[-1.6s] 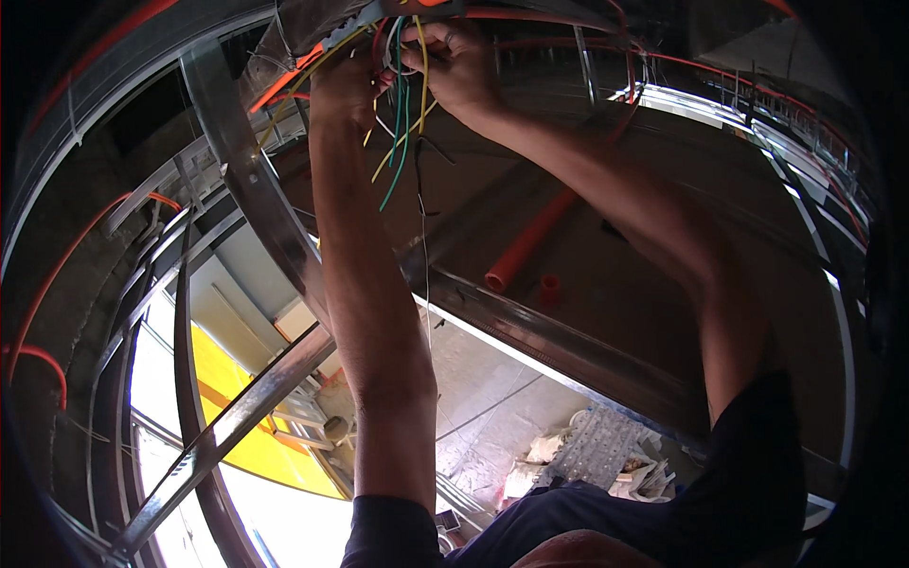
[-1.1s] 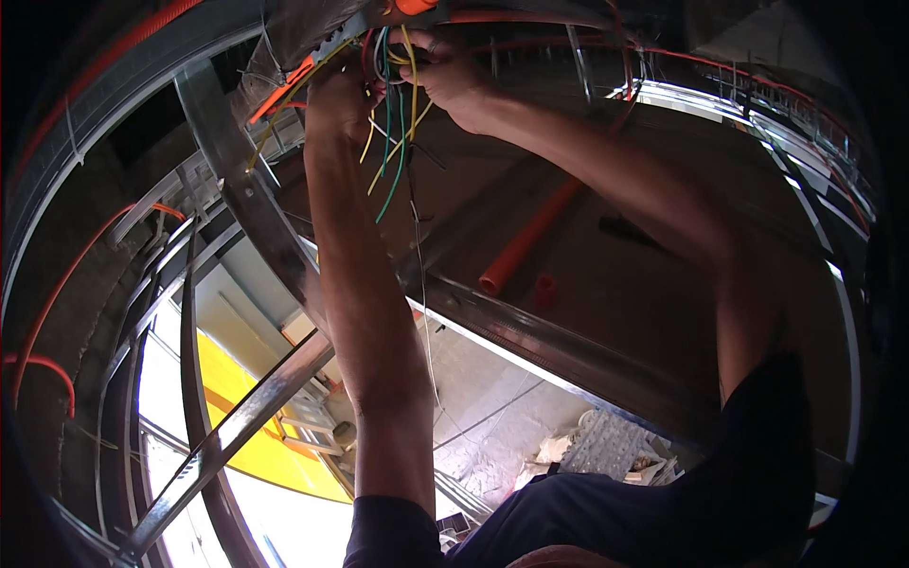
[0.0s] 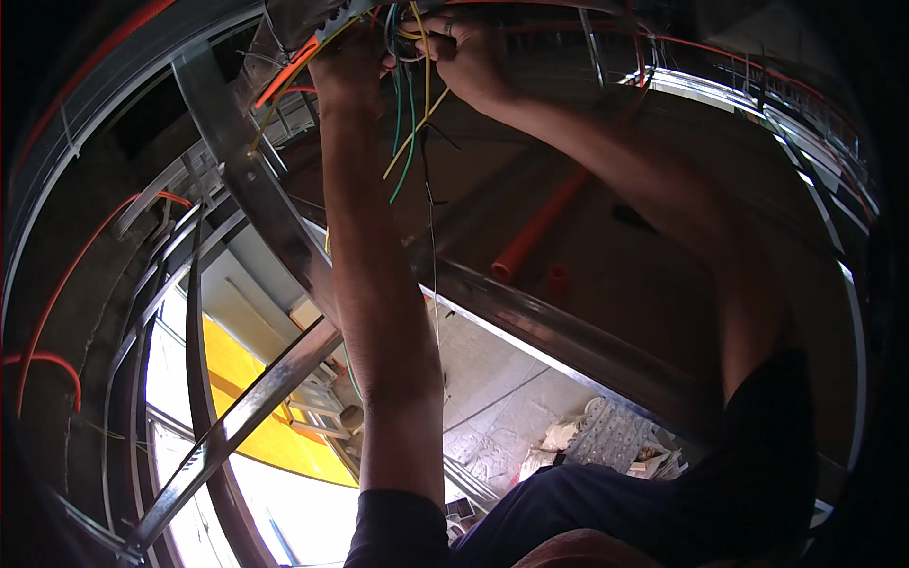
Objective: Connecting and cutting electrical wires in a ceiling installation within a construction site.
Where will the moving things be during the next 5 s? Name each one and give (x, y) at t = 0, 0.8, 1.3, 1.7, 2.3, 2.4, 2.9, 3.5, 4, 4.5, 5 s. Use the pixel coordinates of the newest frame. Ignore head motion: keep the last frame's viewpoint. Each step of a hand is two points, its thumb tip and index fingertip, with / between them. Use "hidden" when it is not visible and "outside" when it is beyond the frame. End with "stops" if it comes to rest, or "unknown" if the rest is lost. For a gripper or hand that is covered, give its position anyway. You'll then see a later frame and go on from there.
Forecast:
left hand: (372, 28)/(368, 28) (384, 43)/(381, 37) (373, 29)/(379, 33) (365, 31)/(370, 37) (376, 42)/(371, 34) (378, 42)/(376, 29) (382, 42)/(383, 36) (380, 31)/(386, 25) (379, 43)/(381, 40) stops
right hand: (419, 32)/(406, 22) (400, 41)/(409, 29) (412, 41)/(410, 34) (396, 44)/(402, 27) (404, 45)/(408, 31) (417, 48)/(415, 33) (420, 36)/(417, 22) (421, 23)/(414, 17) (402, 11)/(407, 19) (397, 8)/(401, 20) (410, 15)/(411, 24)

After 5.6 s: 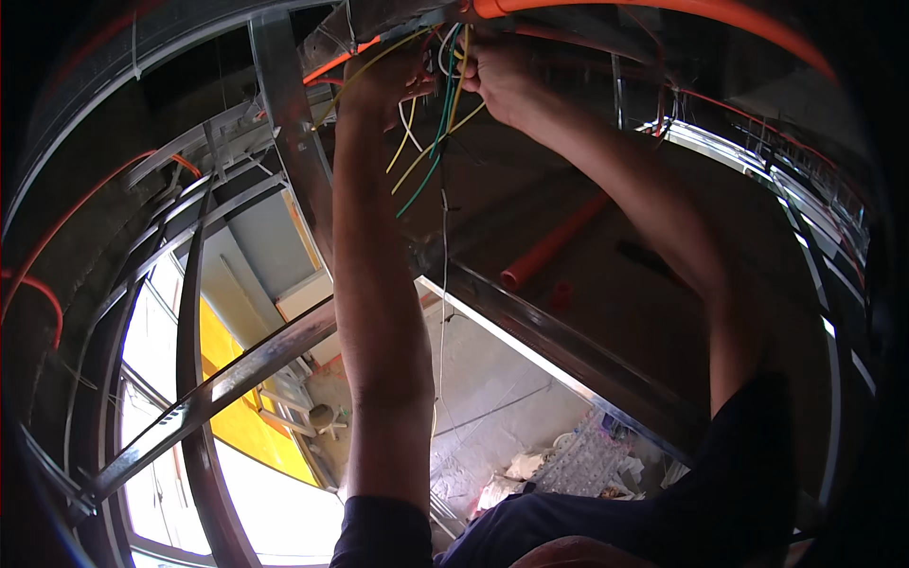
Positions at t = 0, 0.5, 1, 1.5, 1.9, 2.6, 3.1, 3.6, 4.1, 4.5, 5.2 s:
bunch of coloured electrical wires: (445, 77) (435, 64) (423, 73) (435, 75) (433, 76) (435, 70) (432, 67) (438, 59) (434, 63) (444, 74) (448, 66)
left hand: (428, 60)/(427, 57) (413, 52)/(405, 46) (404, 55)/(407, 59) (411, 66)/(414, 71) (408, 81)/(414, 76) (405, 79)/(422, 74) (431, 92)/(424, 81) (442, 81)/(429, 59) (425, 86)/(426, 70) (421, 72)/(431, 63) (443, 72)/(441, 64)
right hand: (461, 40)/(456, 39) (426, 72)/(431, 63) (413, 56)/(420, 58) (447, 73)/(448, 72) (426, 93)/(425, 91) (428, 94)/(430, 99) (419, 94)/(423, 97) (424, 89)/(427, 99) (419, 86)/(427, 88) (458, 96)/(470, 99) (442, 93)/(445, 104)

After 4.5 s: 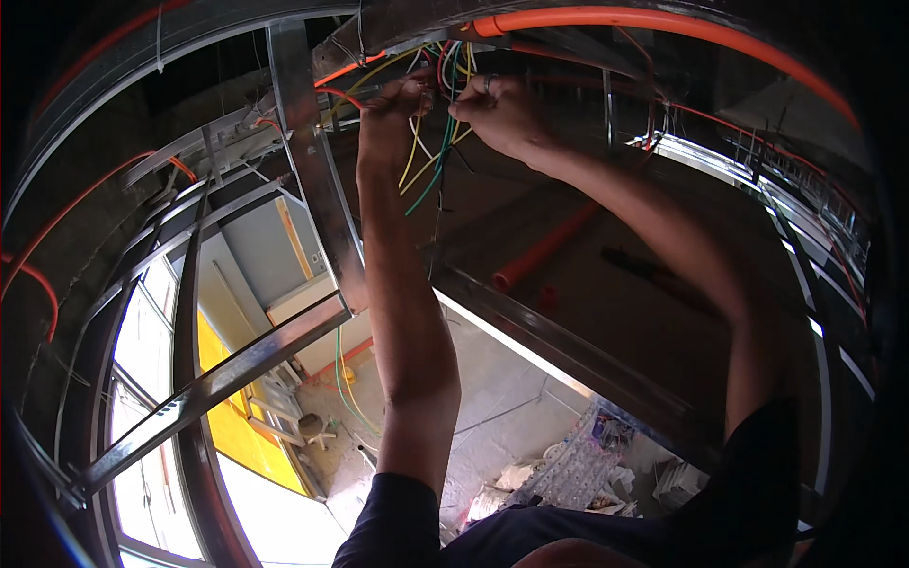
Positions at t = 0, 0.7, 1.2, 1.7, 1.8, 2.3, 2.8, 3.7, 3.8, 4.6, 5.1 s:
left hand: (422, 85)/(431, 76) (443, 86)/(441, 78) (436, 95)/(444, 79) (437, 92)/(441, 79) (433, 92)/(440, 79) (431, 95)/(441, 81) (438, 92)/(445, 82) (444, 78)/(451, 89) (444, 78)/(451, 91) (427, 84)/(422, 85) (439, 96)/(449, 99)
right hand: (456, 109)/(466, 112) (441, 105)/(444, 116) (436, 102)/(446, 104) (457, 88)/(458, 71) (453, 85)/(451, 71) (451, 86)/(450, 76) (458, 102)/(463, 96) (455, 84)/(459, 88) (453, 86)/(459, 86) (454, 84)/(452, 86) (454, 98)/(456, 93)

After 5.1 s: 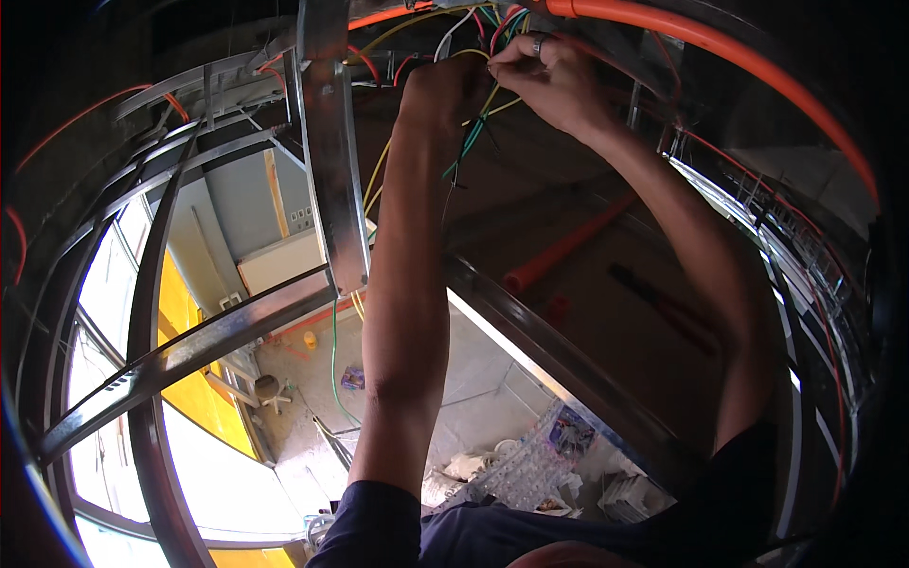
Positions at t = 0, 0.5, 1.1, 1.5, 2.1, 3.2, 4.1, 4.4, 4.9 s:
bunch of coloured electrical wires: (493, 60) (494, 63) (494, 62) (495, 64) (493, 62) (495, 66) (483, 44) (483, 44) (477, 54)
left hand: (478, 66)/(487, 72) (472, 61)/(483, 60) (472, 64)/(480, 59) (472, 62)/(482, 60) (470, 57)/(482, 54) (473, 68)/(482, 72) (449, 68)/(459, 67) (452, 67)/(465, 70) (460, 54)/(475, 57)
right hand: (500, 71)/(502, 67) (503, 74)/(507, 70) (507, 81)/(506, 75) (505, 83)/(508, 76) (503, 82)/(504, 75) (507, 85)/(508, 82) (470, 98)/(474, 94) (468, 101)/(474, 96) (491, 61)/(493, 62)

